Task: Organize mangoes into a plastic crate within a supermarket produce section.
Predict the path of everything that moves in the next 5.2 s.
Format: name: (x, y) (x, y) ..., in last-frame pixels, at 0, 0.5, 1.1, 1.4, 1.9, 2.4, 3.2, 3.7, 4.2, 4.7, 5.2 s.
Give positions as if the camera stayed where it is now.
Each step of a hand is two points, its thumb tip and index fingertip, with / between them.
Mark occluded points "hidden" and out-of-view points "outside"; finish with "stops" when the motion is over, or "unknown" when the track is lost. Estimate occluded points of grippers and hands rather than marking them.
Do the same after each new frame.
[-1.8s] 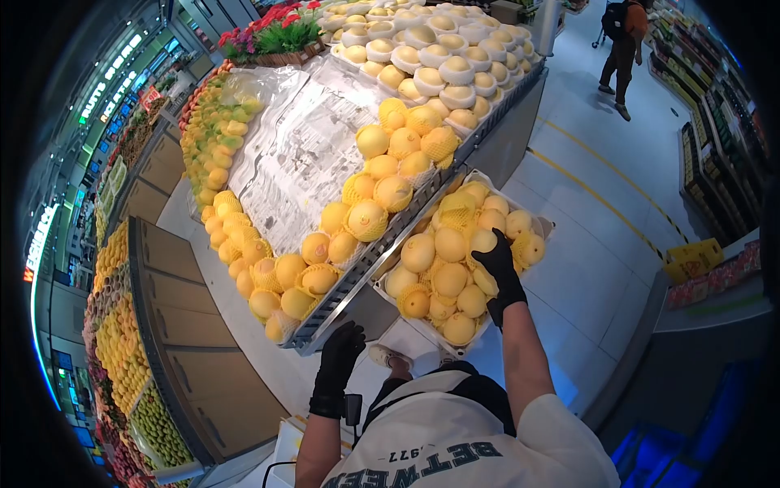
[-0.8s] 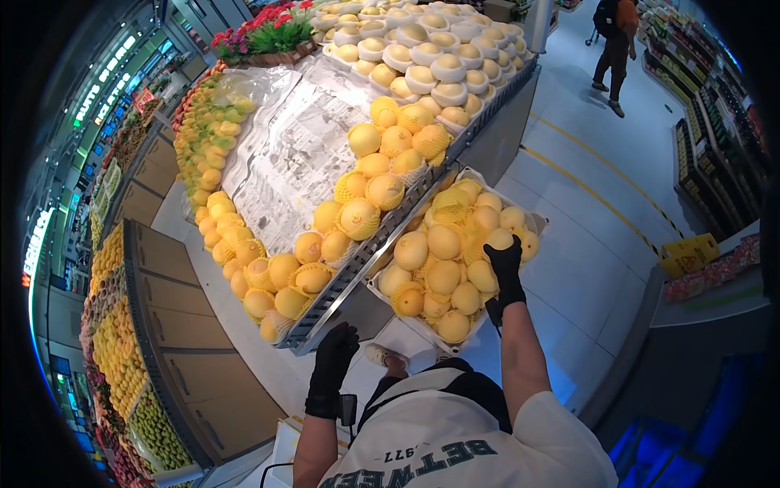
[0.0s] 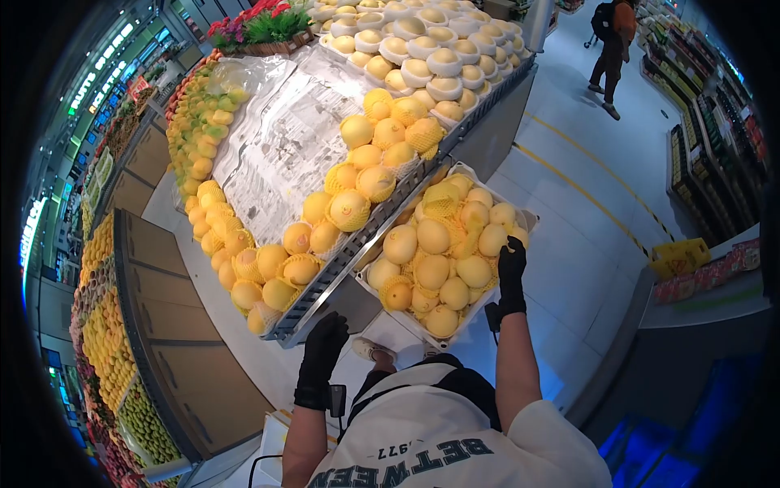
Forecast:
large pale yellow round fruit: (356, 131) (356, 131) (356, 131) (356, 131) (356, 131) (356, 131) (356, 131) (349, 131) (352, 133) (342, 126) (310, 142)
yellow foam net sleeve: hidden hidden hidden (347, 129) (347, 129) (347, 129) (347, 129) (343, 129) (346, 131) (335, 122) (296, 139)
left hand: (329, 323)/(336, 314) (319, 328)/(327, 318) (283, 326)/(290, 317) (259, 313)/(265, 305) (224, 309)/(221, 298) (203, 297)/(206, 298) (208, 255)/(212, 254) (211, 254)/(216, 252) (205, 264)/(210, 261) (206, 268)/(212, 261) (207, 255)/(215, 245)
right hand: (503, 247)/(509, 237) (452, 252)/(457, 234) (451, 247)/(450, 239) (431, 261)/(432, 255) (392, 255)/(398, 243) (357, 236)/(363, 239) (338, 155)/(337, 115) (344, 148)/(336, 115) (346, 140)/(340, 121) (327, 132)/(336, 112) (294, 133)/(305, 123)

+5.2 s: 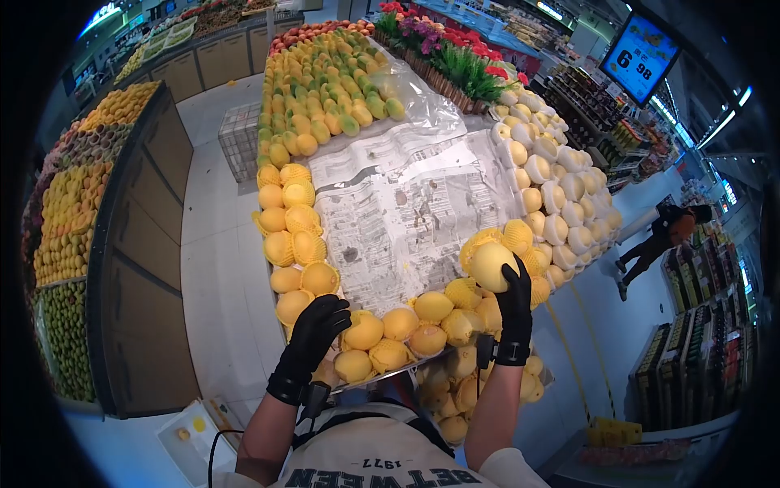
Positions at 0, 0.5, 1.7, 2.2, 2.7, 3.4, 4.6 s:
large pale yellow round fruit: (492, 266) (423, 315) (358, 327) (352, 342) (357, 335) (322, 343) (391, 355)
yellow foam net sleeve: (477, 248) (390, 303) (342, 321) (332, 333) (305, 333) (307, 335) (339, 370)
left hand: (324, 310)/(336, 300) (373, 312)/(383, 296) (333, 351)/(327, 308) (319, 363)/(316, 314) (273, 330)/(297, 324) (295, 341)/(312, 331) (318, 366)/(338, 360)
right hand: (507, 266)/(506, 252) (438, 312)/(429, 297) (352, 348)/(370, 318) (329, 365)/(372, 326) (368, 348)/(359, 328) (319, 359)/(329, 332) (401, 374)/(399, 343)

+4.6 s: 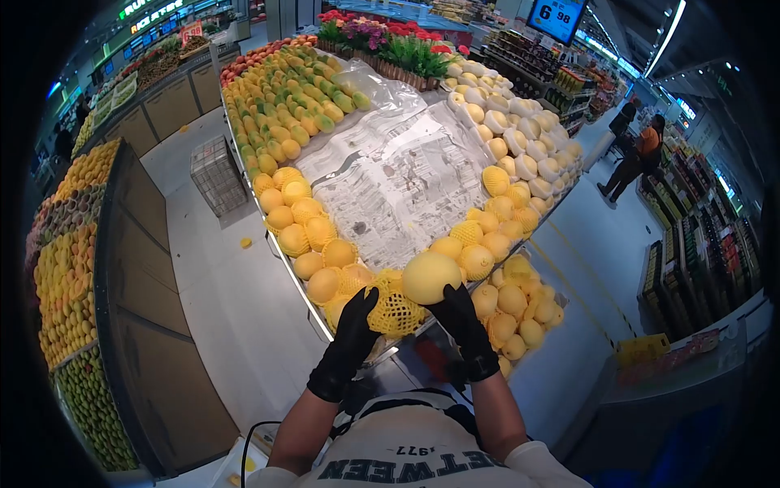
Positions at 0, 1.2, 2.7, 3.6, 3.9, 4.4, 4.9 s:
large pale yellow round fruit: (431, 278) (533, 323) (525, 276) stops
yellow foam net sleeve: (392, 305) (500, 313) hidden hidden hidden hidden hidden
left hand: (378, 295)/(392, 289) (501, 306)/(495, 302) (457, 344)/(461, 343) (457, 336)/(463, 336) (460, 338)/(467, 337) (473, 333)/(478, 330) (474, 331)/(478, 325)
right hand: (447, 285)/(434, 268) (545, 320)/(530, 312) (519, 273)/(528, 270) (527, 277)/(528, 270) (534, 280)/(532, 273) (555, 296)/(551, 295) (565, 314)/(561, 313)

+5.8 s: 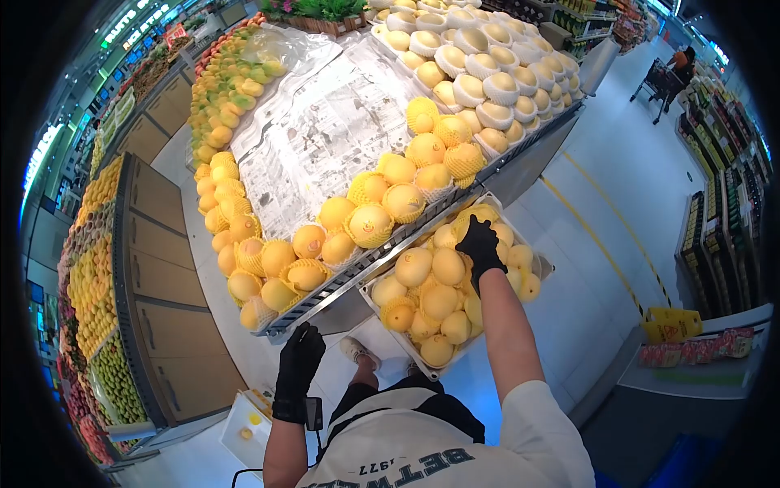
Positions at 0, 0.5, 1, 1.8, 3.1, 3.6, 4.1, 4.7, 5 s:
left hand: (300, 334)/(308, 324) (299, 326)/(305, 318) (311, 327)/(318, 318) (306, 329)/(315, 325) (240, 334)/(238, 349) (226, 338)/(228, 354) (246, 357)/(252, 372) (281, 391)/(300, 410) (286, 365)/(300, 381)
right hand: (459, 243)/(472, 216) (459, 245)/(471, 222) (487, 236)/(493, 222) (499, 280)/(499, 272) (444, 356)/(442, 359) (418, 364)/(417, 367) (474, 358)/(475, 370) (518, 328)/(520, 331) (528, 309)/(529, 313)

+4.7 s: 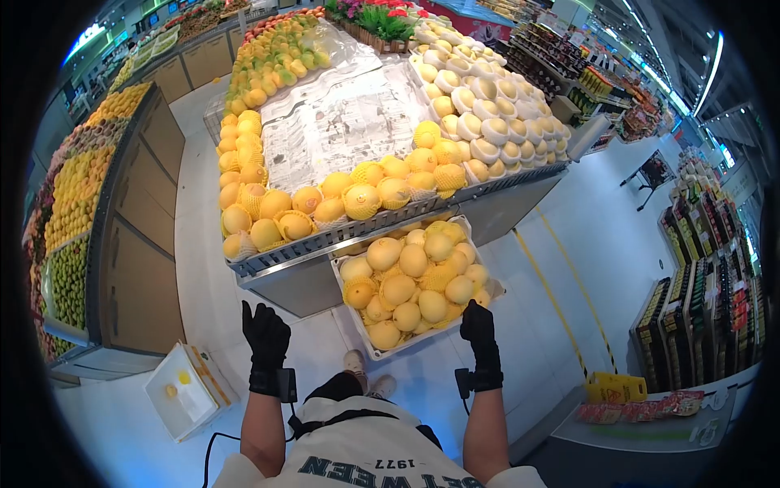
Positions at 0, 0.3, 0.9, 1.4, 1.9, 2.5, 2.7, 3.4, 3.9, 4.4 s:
left hand: (246, 301)/(256, 323) (259, 280)/(266, 297) (275, 277)/(282, 294) (339, 295)/(344, 297) (381, 294)/(359, 262) (378, 298)/(376, 310) (369, 302)/(370, 315) (377, 303)/(363, 277) (363, 309)/(350, 283) (352, 302)/(349, 285)
right hand: (464, 313)/(465, 315) (476, 298)/(476, 301) (504, 250)/(506, 263) (498, 225)/(497, 226) (492, 253)/(501, 217) (492, 255)/(502, 260) (495, 258)/(501, 264) (477, 264)/(482, 234) (465, 273)/(473, 239) (474, 276)/(481, 255)

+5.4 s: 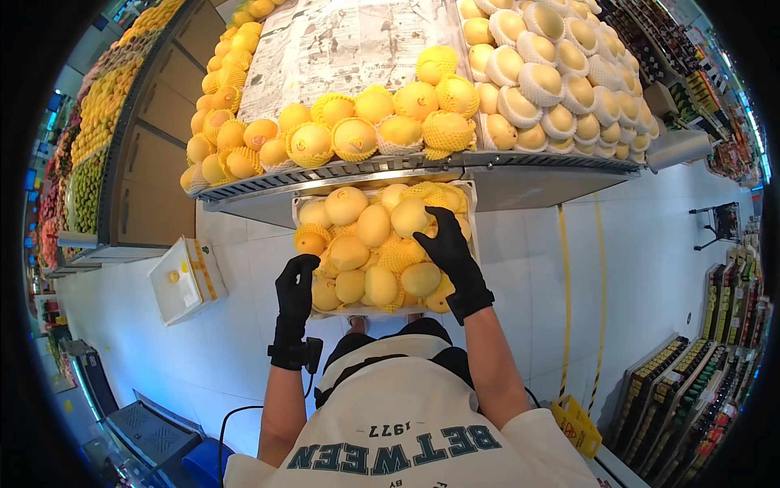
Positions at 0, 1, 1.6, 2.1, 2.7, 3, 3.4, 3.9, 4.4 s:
large pale yellow round fruit: (409, 218) (407, 215) (422, 232) (384, 258) (341, 248) (353, 245) (361, 254) (326, 247) (336, 238)
left hand: (308, 265)/(312, 259) (279, 279)/(283, 273) (330, 258)/(335, 243) (369, 292)/(368, 230) (313, 255)/(332, 239) (312, 260)/(320, 243) (330, 274)/(330, 237) (322, 274)/(324, 236) (306, 258)/(307, 224)
right hand: (416, 238)/(429, 209) (398, 233)/(401, 198) (412, 243)/(431, 206) (421, 242)/(393, 230) (365, 254)/(351, 248) (379, 242)/(353, 237) (366, 258)/(357, 227) (353, 259)/(353, 229) (337, 262)/(357, 211)

